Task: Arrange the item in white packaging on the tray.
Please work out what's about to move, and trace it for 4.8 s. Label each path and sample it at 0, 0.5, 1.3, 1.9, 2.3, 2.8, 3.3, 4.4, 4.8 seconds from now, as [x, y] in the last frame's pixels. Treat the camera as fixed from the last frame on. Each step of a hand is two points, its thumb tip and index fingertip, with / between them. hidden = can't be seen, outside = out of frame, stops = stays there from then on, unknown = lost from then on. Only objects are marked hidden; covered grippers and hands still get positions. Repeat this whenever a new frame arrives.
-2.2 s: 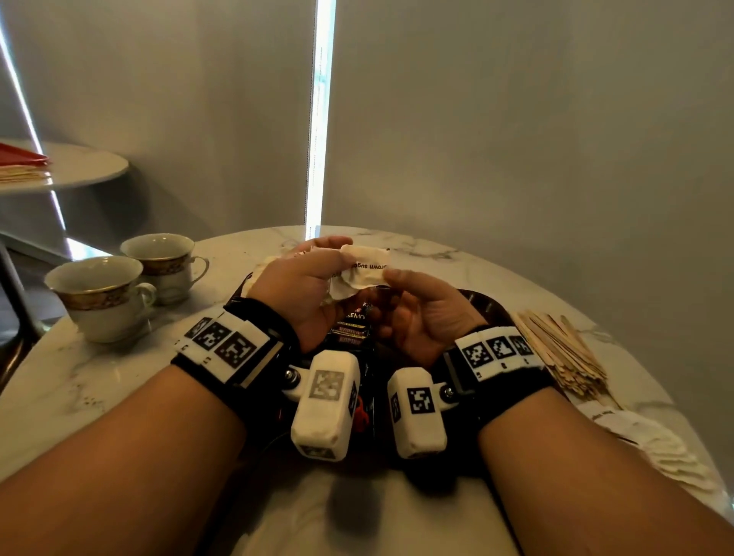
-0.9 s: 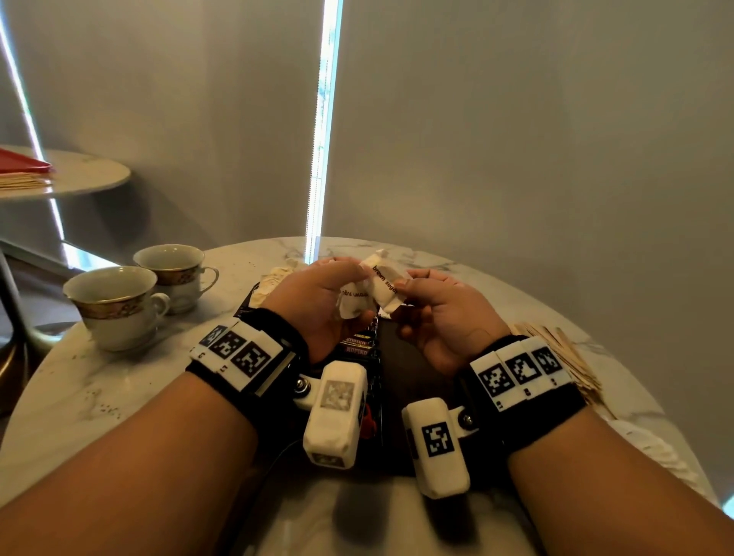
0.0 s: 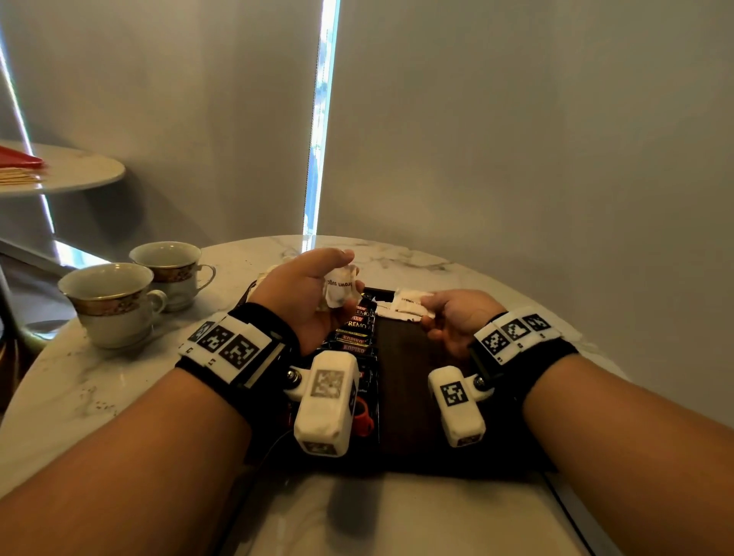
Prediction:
bunch of white sugar packets: [338, 287] [337, 288] [339, 288] [352, 307] [357, 311] [355, 309] [363, 308] [349, 292] [342, 289]
white sugar packet: [412, 303] [392, 307] [391, 310] stops
white sugar packet: hidden hidden hidden [382, 290] [395, 287] [423, 294] [404, 287] [435, 264] [443, 305]
left hand: [355, 255]/[351, 261] [351, 255]/[348, 261] [349, 262]/[354, 263] [371, 284]/[382, 269] [382, 282]/[385, 274] [371, 290]/[385, 274] [384, 285]/[382, 275] [365, 259]/[359, 265] [354, 259]/[352, 264]
right hand: [422, 306]/[415, 304] [417, 320]/[402, 309] [408, 312]/[403, 311] [416, 285]/[403, 298] [398, 305]/[395, 303] [429, 291]/[419, 284] [414, 288]/[407, 284] [442, 279]/[439, 276] [462, 323]/[451, 318]

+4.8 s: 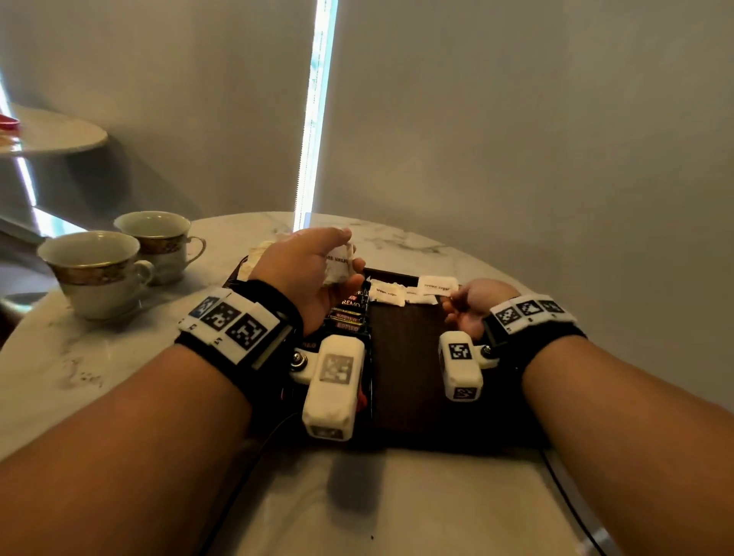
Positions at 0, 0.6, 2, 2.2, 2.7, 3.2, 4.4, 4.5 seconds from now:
bunch of white sugar packets: [337, 265] [338, 264] [350, 283] [353, 285] [350, 276] [351, 287] [340, 271] [337, 272]
white sugar packet: [437, 285] [421, 297] hidden hidden hidden hidden [418, 294] [418, 294]
white sugar packet: hidden hidden [406, 252] [412, 259] [420, 271] [418, 289] [420, 280] [416, 291]
left hand: [351, 234]/[349, 240] [353, 236]/[351, 242] [372, 256]/[368, 252] [374, 256]/[376, 254] [348, 270]/[370, 247] [383, 262]/[378, 258] [361, 232]/[360, 239] [360, 232]/[359, 239]
right hand: [455, 304]/[445, 299] [434, 305]/[431, 310] [387, 270]/[390, 274] [396, 267]/[394, 271] [411, 265]/[399, 261] [397, 263]/[394, 254] [422, 287]/[414, 284] [418, 298]/[412, 292]

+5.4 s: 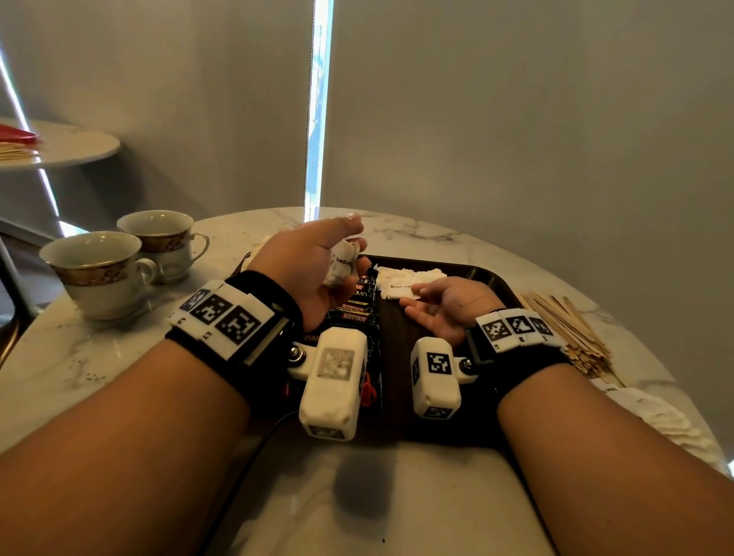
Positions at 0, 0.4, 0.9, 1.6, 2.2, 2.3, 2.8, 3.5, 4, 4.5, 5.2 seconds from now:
bunch of white sugar packets: [342, 263] [342, 263] [342, 261] [355, 265] [353, 266] [356, 262] [358, 278] [349, 269] [346, 262] stops
white sugar packet: hidden hidden hidden [381, 228] [397, 238] [410, 245] [406, 267] [392, 251] [420, 234] [442, 285] [434, 285]
left hand: [363, 218]/[363, 227] [364, 226]/[363, 231] [351, 237]/[364, 231] [375, 236]/[373, 232] [363, 248]/[374, 233] [357, 254]/[373, 230] [387, 251]/[385, 246] [373, 230]/[374, 235] [365, 224]/[363, 231] stops
right hand: [421, 298]/[406, 291] [418, 290]/[410, 283] [429, 285]/[418, 276] [392, 251]/[394, 255] [417, 238]/[413, 237] [424, 235]/[418, 233] [402, 239]/[395, 234] [410, 232]/[398, 239] [423, 244]/[417, 233] [453, 299]/[446, 291] [445, 290]/[443, 287]

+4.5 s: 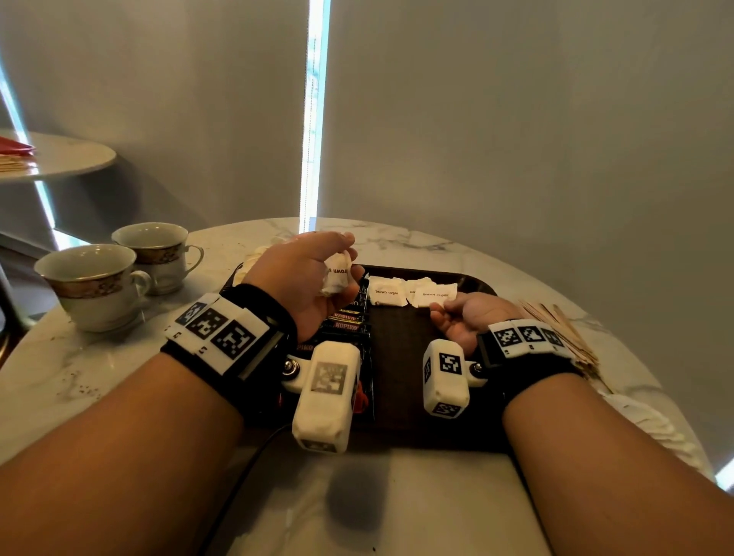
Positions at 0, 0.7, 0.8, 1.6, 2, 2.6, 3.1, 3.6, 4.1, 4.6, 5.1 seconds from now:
bunch of white sugar packets: [336, 273] [336, 274] [337, 274] [338, 275] [341, 274] [347, 279] [340, 281] [343, 284] [344, 286] [343, 284] [333, 275]
white sugar packet: [434, 295] [428, 296] [426, 296] [419, 292] stops
white sugar packet: hidden hidden hidden hidden hidden [374, 255] [381, 255] [399, 278] [388, 269] [385, 259] [411, 287]
left hand: [355, 239]/[353, 245] [356, 240]/[354, 245] [358, 240]/[354, 246] [356, 243]/[356, 245] [337, 267]/[359, 245] [364, 249]/[366, 239] [356, 242]/[364, 246] [380, 244]/[369, 252] [368, 257]/[365, 247] [368, 251]/[363, 247] [352, 234]/[351, 238]
right hand: [444, 308]/[437, 301] [436, 300]/[435, 297] [438, 299]/[432, 295] [441, 294]/[438, 293] [446, 289]/[446, 291] [394, 260]/[385, 269] [398, 263]/[395, 264] [402, 253]/[397, 249] [394, 259]/[392, 257] [386, 267]/[381, 262] [419, 297]/[408, 295]

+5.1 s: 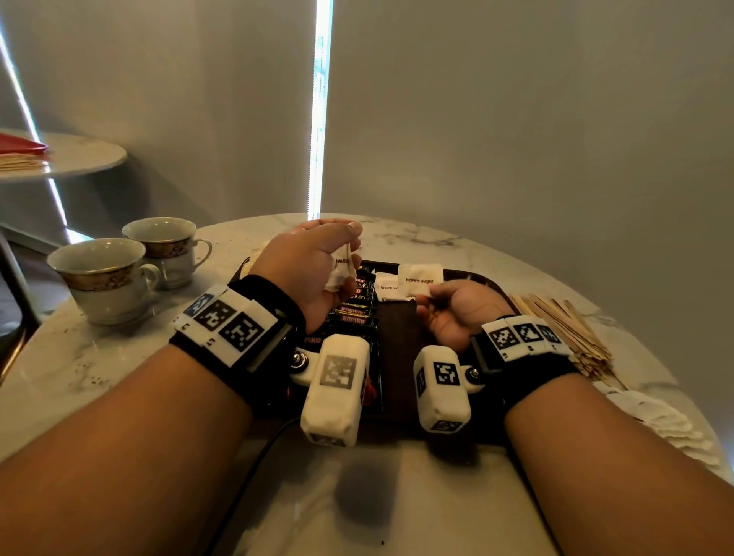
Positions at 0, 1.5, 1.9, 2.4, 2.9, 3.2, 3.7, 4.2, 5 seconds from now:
bunch of white sugar packets: [341, 267] [339, 270] [339, 268] [338, 265] [337, 263] [340, 264] [352, 277] stops
white sugar packet: [420, 280] [390, 289] stops
white sugar packet: hidden hidden hidden hidden hidden hidden [381, 244] [407, 263] [393, 256]
left hand: [360, 226]/[359, 229] [356, 236]/[360, 232] [352, 245]/[361, 235] [346, 243]/[359, 234] [340, 244]/[353, 233] [338, 246]/[354, 237] [377, 244]/[367, 237] [360, 249]/[375, 233] [375, 239]/[376, 244]
right hand: [428, 290]/[416, 289] [415, 301]/[406, 295] [415, 298]/[405, 294] [408, 287]/[399, 287] [411, 284]/[396, 290] [411, 281]/[395, 289] [399, 250]/[398, 258] [412, 252]/[408, 251] [407, 247]/[397, 253]

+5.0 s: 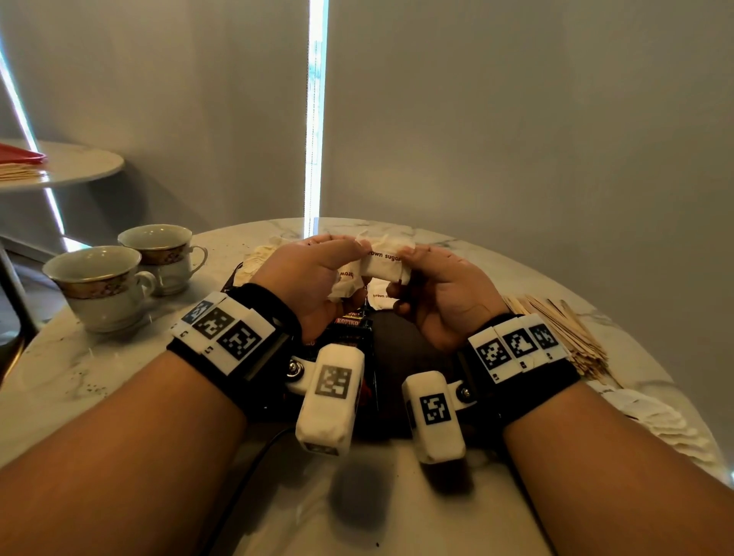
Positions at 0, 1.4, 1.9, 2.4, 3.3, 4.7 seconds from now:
white sugar packet: [387, 260] [424, 291] [425, 291] [424, 291] [411, 290] [411, 290]
left hand: [368, 244]/[369, 248] [358, 236]/[354, 239] stops
right hand: [400, 250]/[390, 256] [443, 310]/[434, 291] [438, 295]/[436, 288] [437, 291]/[432, 292] [415, 273]/[391, 280] [457, 263]/[437, 271]

